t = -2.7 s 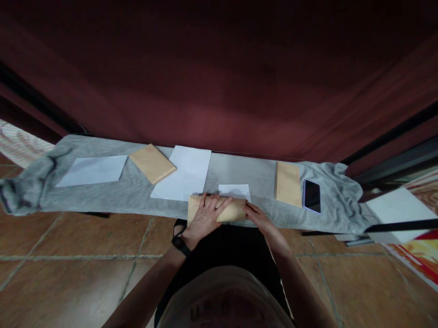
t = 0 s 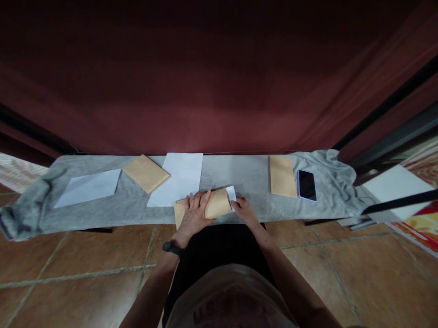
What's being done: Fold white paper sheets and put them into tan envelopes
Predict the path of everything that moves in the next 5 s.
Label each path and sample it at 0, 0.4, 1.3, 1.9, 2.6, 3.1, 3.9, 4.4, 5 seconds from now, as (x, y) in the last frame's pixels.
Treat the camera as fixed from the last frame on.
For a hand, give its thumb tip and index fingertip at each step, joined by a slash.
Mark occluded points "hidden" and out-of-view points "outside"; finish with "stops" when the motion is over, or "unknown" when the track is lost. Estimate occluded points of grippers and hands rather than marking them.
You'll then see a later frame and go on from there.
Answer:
tan envelope: (203, 208) (204, 207) (205, 207) (206, 207) (207, 206) (218, 194) (226, 188) stops
left hand: (212, 218)/(209, 192) (214, 218)/(212, 192) (214, 217)/(213, 193) (214, 217)/(214, 192) (215, 216)/(215, 192) (213, 209)/(216, 189) (226, 207)/(215, 193) (217, 203)/(215, 192) (161, 186)/(162, 184)

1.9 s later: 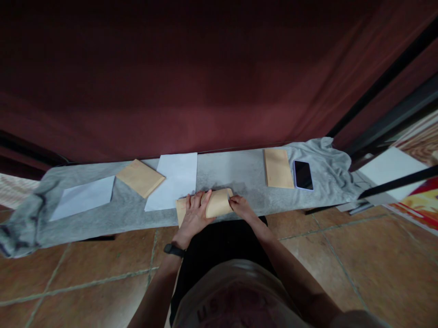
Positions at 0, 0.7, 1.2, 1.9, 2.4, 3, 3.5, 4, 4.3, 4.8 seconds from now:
tan envelope: (204, 206) (204, 206) (214, 192) (222, 186) (222, 186) (223, 187) (223, 187) (223, 187) (223, 186) (224, 182)
left hand: (213, 216)/(210, 191) (214, 214)/(211, 191) (211, 207)/(212, 188) (223, 204)/(212, 192) (215, 201)/(212, 190) (156, 190)/(158, 187) (147, 190)/(147, 189) (151, 189)/(151, 191) (153, 191)/(155, 187) (219, 197)/(214, 189)
right hand: (229, 203)/(228, 209) (231, 202)/(230, 199) (233, 202)/(232, 200) (229, 204)/(230, 201) (229, 204)/(232, 204) (230, 205)/(232, 206) (230, 205)/(232, 207) (230, 205)/(232, 207) (230, 205)/(231, 207) (228, 200)/(230, 201)

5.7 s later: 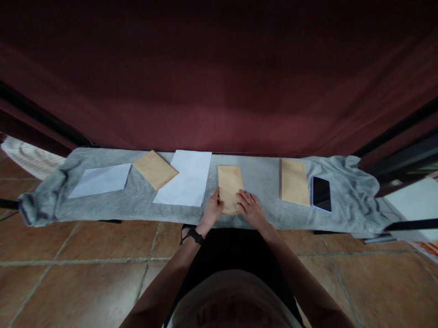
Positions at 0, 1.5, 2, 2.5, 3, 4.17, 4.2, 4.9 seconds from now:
left hand: (221, 204)/(221, 189) (240, 186)/(243, 176) (242, 198)/(246, 188) (244, 211)/(248, 198) (245, 222)/(246, 208) (245, 225)/(248, 210) (245, 225)/(248, 210) (233, 219)/(239, 210)
right hand: (239, 205)/(235, 195) (243, 202)/(237, 199) (246, 199)/(242, 198) (249, 200)/(244, 199) (243, 203)/(238, 198) (231, 190)/(231, 178) (231, 191)/(231, 179) (232, 197)/(229, 186)

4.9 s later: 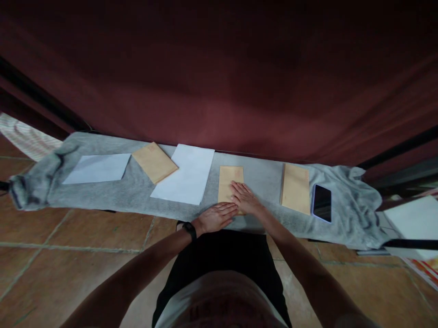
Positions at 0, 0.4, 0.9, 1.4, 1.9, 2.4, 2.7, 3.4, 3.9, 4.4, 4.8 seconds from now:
right hand: (232, 198)/(229, 187) (230, 184)/(230, 173) (227, 186)/(227, 175) (225, 190)/(222, 180) (227, 184)/(228, 173) (229, 196)/(225, 184) (230, 201)/(225, 192) (234, 189)/(235, 178) (234, 196)/(232, 185) (234, 211)/(232, 198) (236, 220)/(234, 206)

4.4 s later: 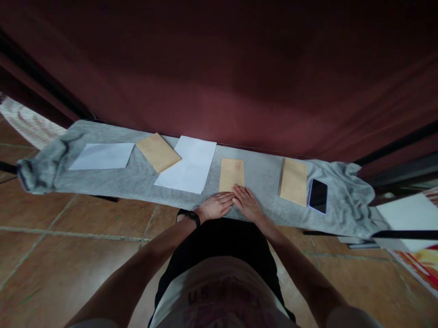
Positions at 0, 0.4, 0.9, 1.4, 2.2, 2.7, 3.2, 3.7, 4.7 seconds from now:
left hand: (231, 208)/(236, 202) (232, 202)/(237, 199) (239, 181)/(241, 172) (240, 178)/(242, 169) (238, 196)/(242, 188) (233, 203)/(238, 197) (228, 203)/(233, 199) (225, 207)/(235, 201) (225, 208)/(233, 201)
right hand: (234, 200)/(232, 189) (236, 208)/(234, 196) (238, 207)/(233, 200) (238, 203)/(233, 200) (238, 203)/(234, 201) (239, 203)/(234, 201) (239, 202)/(235, 201) (239, 201)/(236, 200) (233, 212)/(233, 198)

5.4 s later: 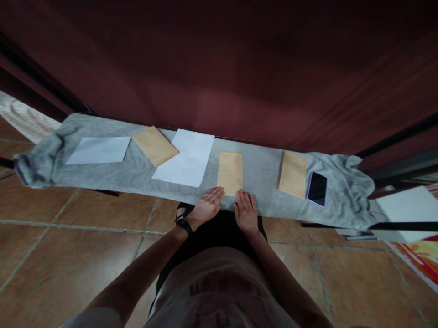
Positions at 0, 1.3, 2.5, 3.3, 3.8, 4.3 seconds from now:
left hand: (219, 203)/(227, 194) (231, 213)/(234, 195) (234, 211)/(236, 195) (233, 210)/(236, 196) (233, 210)/(235, 196) (227, 207)/(230, 195)
right hand: (235, 206)/(236, 193) (236, 206)/(235, 195) (231, 171)/(233, 161) (230, 170)/(233, 160) (228, 181)/(227, 170) (230, 201)/(232, 186)

